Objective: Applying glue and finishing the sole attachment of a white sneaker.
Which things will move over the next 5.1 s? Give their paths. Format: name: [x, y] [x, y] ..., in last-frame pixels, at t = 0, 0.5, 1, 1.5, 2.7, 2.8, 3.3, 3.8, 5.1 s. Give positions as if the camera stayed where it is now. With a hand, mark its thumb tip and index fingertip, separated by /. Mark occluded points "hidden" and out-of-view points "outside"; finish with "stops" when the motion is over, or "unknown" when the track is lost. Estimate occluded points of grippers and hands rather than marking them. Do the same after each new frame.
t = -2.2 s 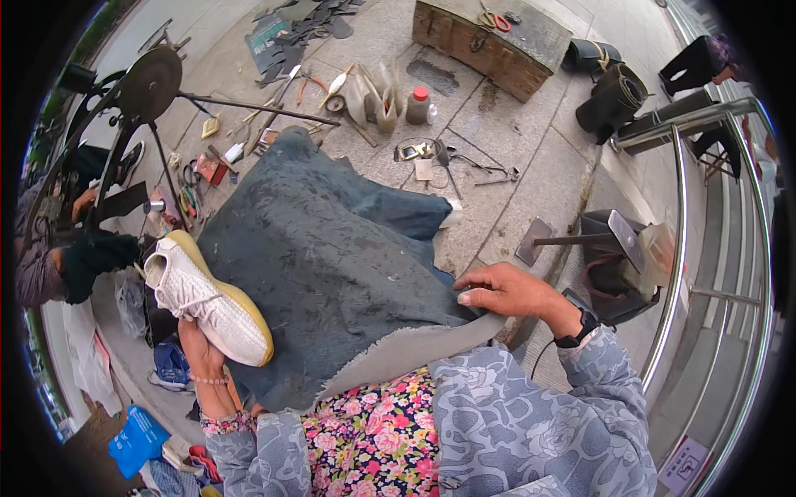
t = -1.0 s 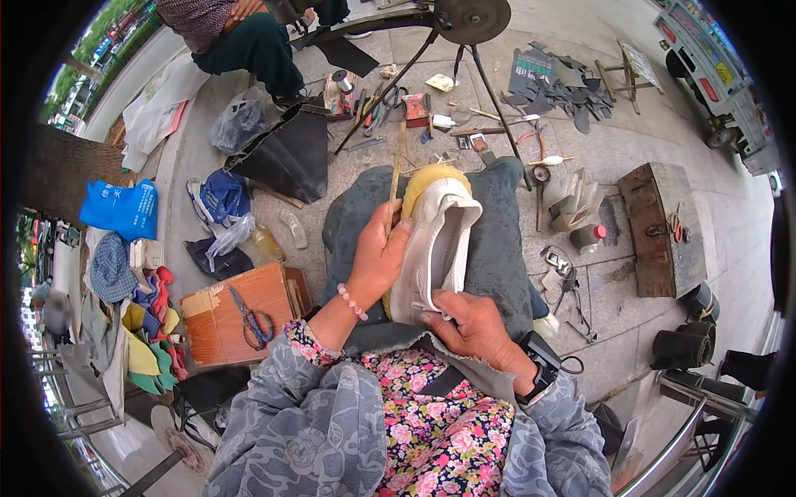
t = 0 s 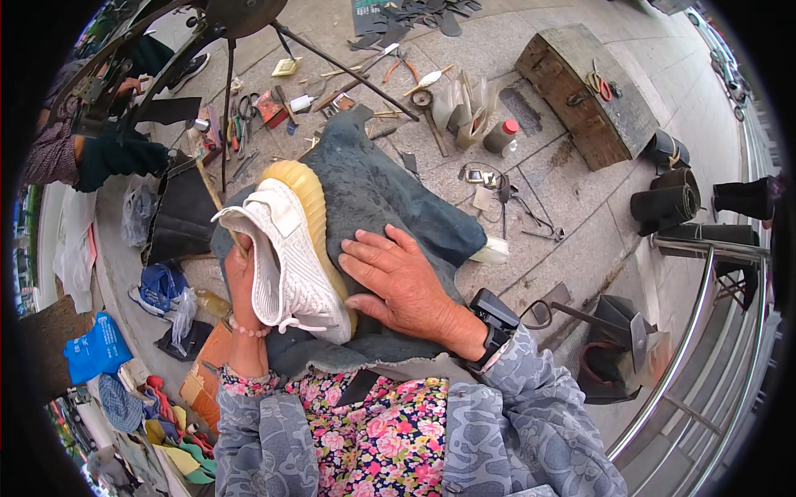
white sneaker with yellow sole: [289, 255] [302, 237] [306, 234] [308, 228] [287, 241] [279, 248] [265, 259] [285, 223] [285, 223]
thin wooden glue stick: [214, 199] [172, 257] [170, 252] [173, 249] hidden hidden hidden [205, 233] [162, 200]
translucent plastic glue jug: [491, 250] [491, 250] [471, 242] [464, 245] [449, 257] [449, 257] [449, 257] [466, 249] [490, 180]
small white jug cap: hidden [477, 247] [476, 240] [478, 226] [496, 239] [499, 242] [489, 237] stops
left hand: [258, 238]/[267, 222] [210, 262]/[222, 254] [208, 259]/[223, 253] [216, 255]/[227, 249] [202, 264]/[214, 253] [203, 272]/[211, 264] [197, 286]/[201, 277] [217, 255]/[243, 238] [192, 241]/[198, 228]
right hand: [357, 308]/[345, 251] [423, 288]/[418, 281] [474, 253]/[479, 241] [468, 233]/[479, 227] [485, 247]/[492, 243] [487, 253]/[494, 246] [484, 264]/[484, 264] [469, 257]/[486, 242] [540, 188]/[545, 196]

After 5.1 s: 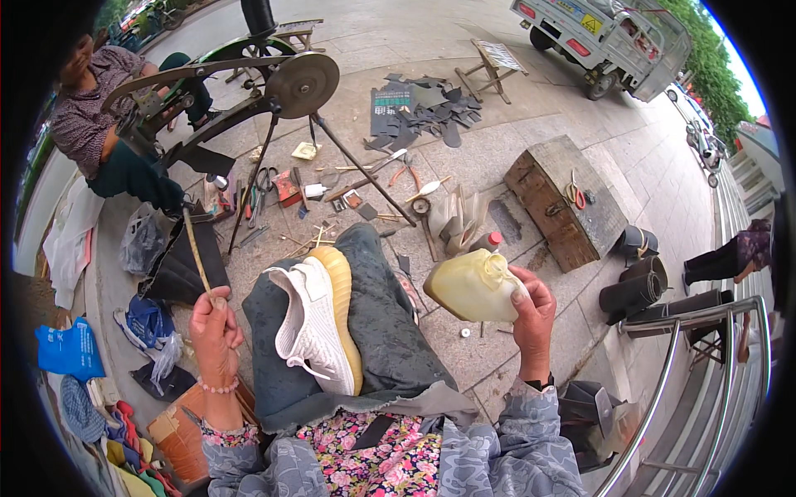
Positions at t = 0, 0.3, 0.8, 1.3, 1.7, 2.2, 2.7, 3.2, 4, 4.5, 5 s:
thin wooden glue stick: [197, 255] [239, 289] [275, 284] [239, 266] [219, 262] [325, 335] [328, 368] [298, 366] [234, 372] [227, 350] [250, 332]
translucent plastic glue jug: [475, 287] [398, 348] [370, 346] [349, 296] [412, 265] [456, 276] [452, 256] [434, 205] [372, 180] [359, 201] [344, 223]
left hand: [219, 301]/[225, 291] [296, 363]/[281, 309] [366, 389]/[333, 316] [300, 321]/[292, 286] [214, 305]/[226, 294] [272, 369]/[272, 350] [298, 398]/[294, 384] [292, 400]/[283, 394] [240, 400]/[233, 402] [205, 392]/[200, 380] [231, 359]/[227, 346]
right hand: [513, 293]/[516, 298] [415, 347]/[430, 332] [435, 310]/[402, 308] [432, 333]/[393, 295] [471, 298]/[447, 277] [489, 297]/[474, 271] [494, 278]/[464, 260] [464, 230]/[447, 212] [410, 200]/[390, 188] [395, 209]/[381, 199] [382, 213]/[375, 192]

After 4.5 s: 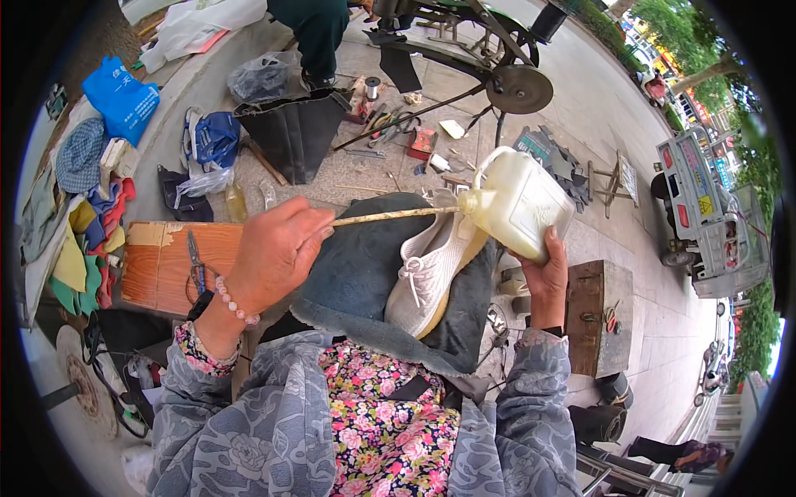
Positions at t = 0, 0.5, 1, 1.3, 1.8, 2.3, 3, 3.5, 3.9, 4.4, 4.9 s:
thin wooden glue stick: [392, 215] [422, 219] [417, 203] [401, 213] [423, 231] [437, 244] [470, 235] [463, 240] [437, 252] [425, 265] [454, 247]
translucent plastic glue jug: [520, 203] [514, 209] [498, 183] [496, 197] [488, 217] [504, 246] [521, 255] [522, 247] [504, 240] [488, 246] [517, 250]
left hand: [318, 231]/[327, 216] [379, 225]/[390, 213] [406, 207]/[414, 200] [388, 217]/[390, 212] [402, 223]/[411, 218] [400, 243]/[408, 235] [412, 236]/[417, 228] [417, 239]/[430, 228] [420, 249]/[426, 245] [414, 265]/[419, 262] [418, 244]/[425, 238]
right hand: [552, 229]/[538, 214] [563, 225]/[549, 207] [553, 185]/[534, 176] [549, 201]/[529, 193] [541, 220]/[526, 210] [543, 265]/[529, 248] [549, 286]/[527, 265] [562, 275]/[541, 256] [553, 249]/[539, 235] [537, 251]/[525, 238] [558, 272]/[541, 255]

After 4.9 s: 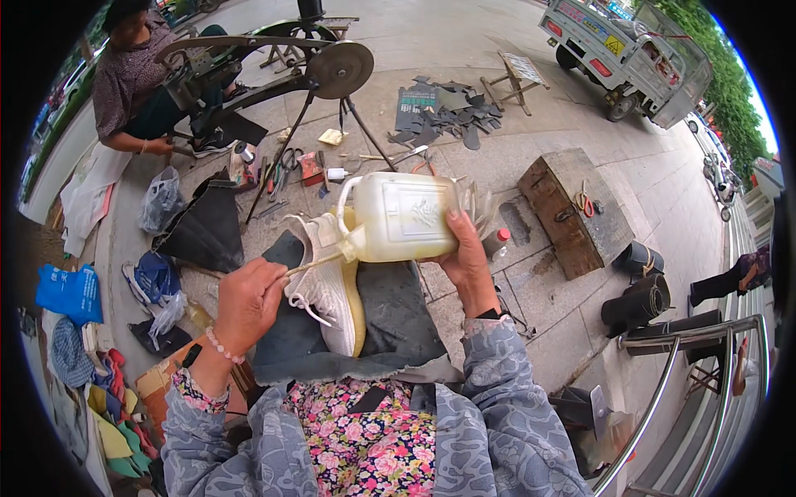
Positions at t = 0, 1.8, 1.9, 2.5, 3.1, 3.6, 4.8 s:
thin wooden glue stick: [313, 263] [333, 279] [333, 278] [359, 276] [215, 175] [206, 204] [226, 200]
translucent plastic glue jug: [400, 217] [414, 224] [415, 223] [413, 228] [466, 247] [468, 324] [451, 313]
left hand: [280, 283]/[282, 274] [289, 307]/[287, 305] [295, 311]/[293, 309] [323, 317]/[332, 321] [226, 249]/[241, 240] [216, 258]/[231, 249] [226, 259]/[234, 252]
right hand: [451, 211]/[433, 203] [481, 228]/[454, 214] [481, 228]/[452, 215] [471, 239]/[442, 226] [496, 268]/[484, 258] [482, 346]/[474, 342] [455, 332]/[448, 330]

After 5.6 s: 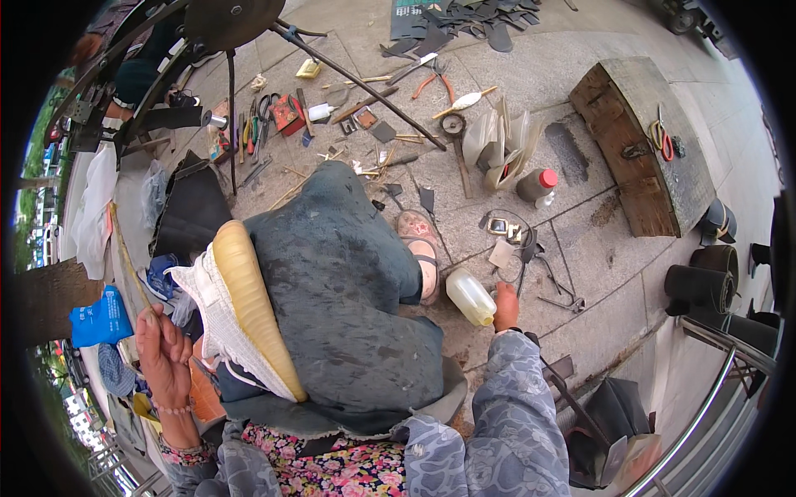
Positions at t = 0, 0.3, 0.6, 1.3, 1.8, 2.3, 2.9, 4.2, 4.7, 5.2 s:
white sneaker with yellow sole: [239, 311] [239, 311] [239, 311] [239, 311] [239, 311] [239, 311] [247, 355] [237, 377] [250, 375] [257, 373]
thin wooden glue stick: [128, 258] [120, 252] [121, 248] [117, 274] [130, 292] [174, 282] [173, 314] [190, 321] [220, 339] [244, 340]
small white jug cap: [499, 308] [500, 313] [505, 321] [487, 322] stops
left hand: [148, 318]/[158, 305] [140, 311]/[151, 296] [141, 306]/[153, 289] [144, 321]/[151, 303] [141, 319]/[150, 302] [187, 339]/[193, 332] [192, 359]/[195, 352] [184, 369]/[183, 359] [191, 365]/[188, 354] [201, 348]/[198, 337]
right hand: [495, 293]/[497, 290] [502, 314]/[506, 311] [501, 326]/[512, 316] [482, 322]/[490, 312] [546, 289]/[585, 271] [399, 211]/[416, 206] [239, 266]/[233, 256] [280, 420]/[249, 397] [291, 408]/[268, 382] [294, 407]/[257, 376]

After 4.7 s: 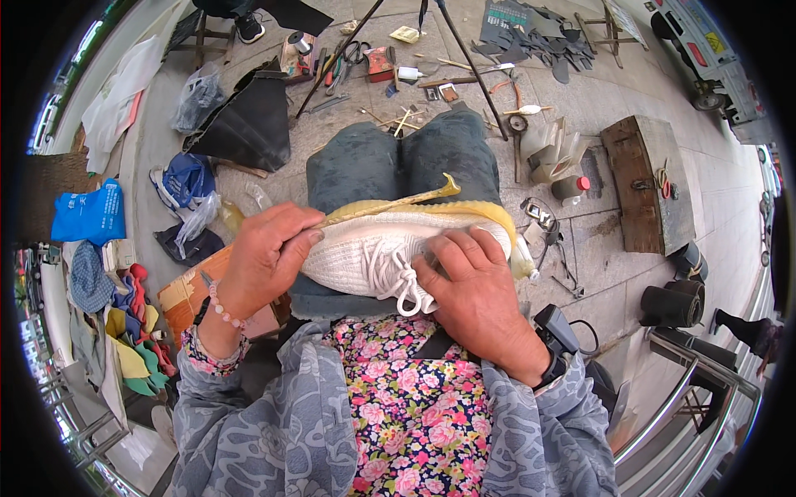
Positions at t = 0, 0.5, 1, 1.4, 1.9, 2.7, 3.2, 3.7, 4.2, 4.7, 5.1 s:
thin wooden glue stick: [388, 204] [402, 215] [426, 201] [377, 201] [405, 192] [419, 204] [383, 205] [415, 192] [415, 211] [400, 225] [407, 208]
left hand: [313, 234]/[319, 218] [329, 218]/[336, 203] [347, 193]/[377, 177] [291, 197]/[323, 181] [342, 178]/[350, 167] [359, 199]/[365, 193] [317, 208]/[320, 199] [358, 187]/[360, 179] [351, 214]/[360, 202] [323, 252]/[342, 231] [344, 219]/[353, 200]
right hand: [439, 291]/[424, 259] [428, 297]/[407, 254] [427, 294]/[408, 258] [428, 293]/[408, 258] [429, 294]/[409, 260] [429, 293]/[410, 263] [428, 298]/[408, 262] [428, 298]/[411, 267] stops

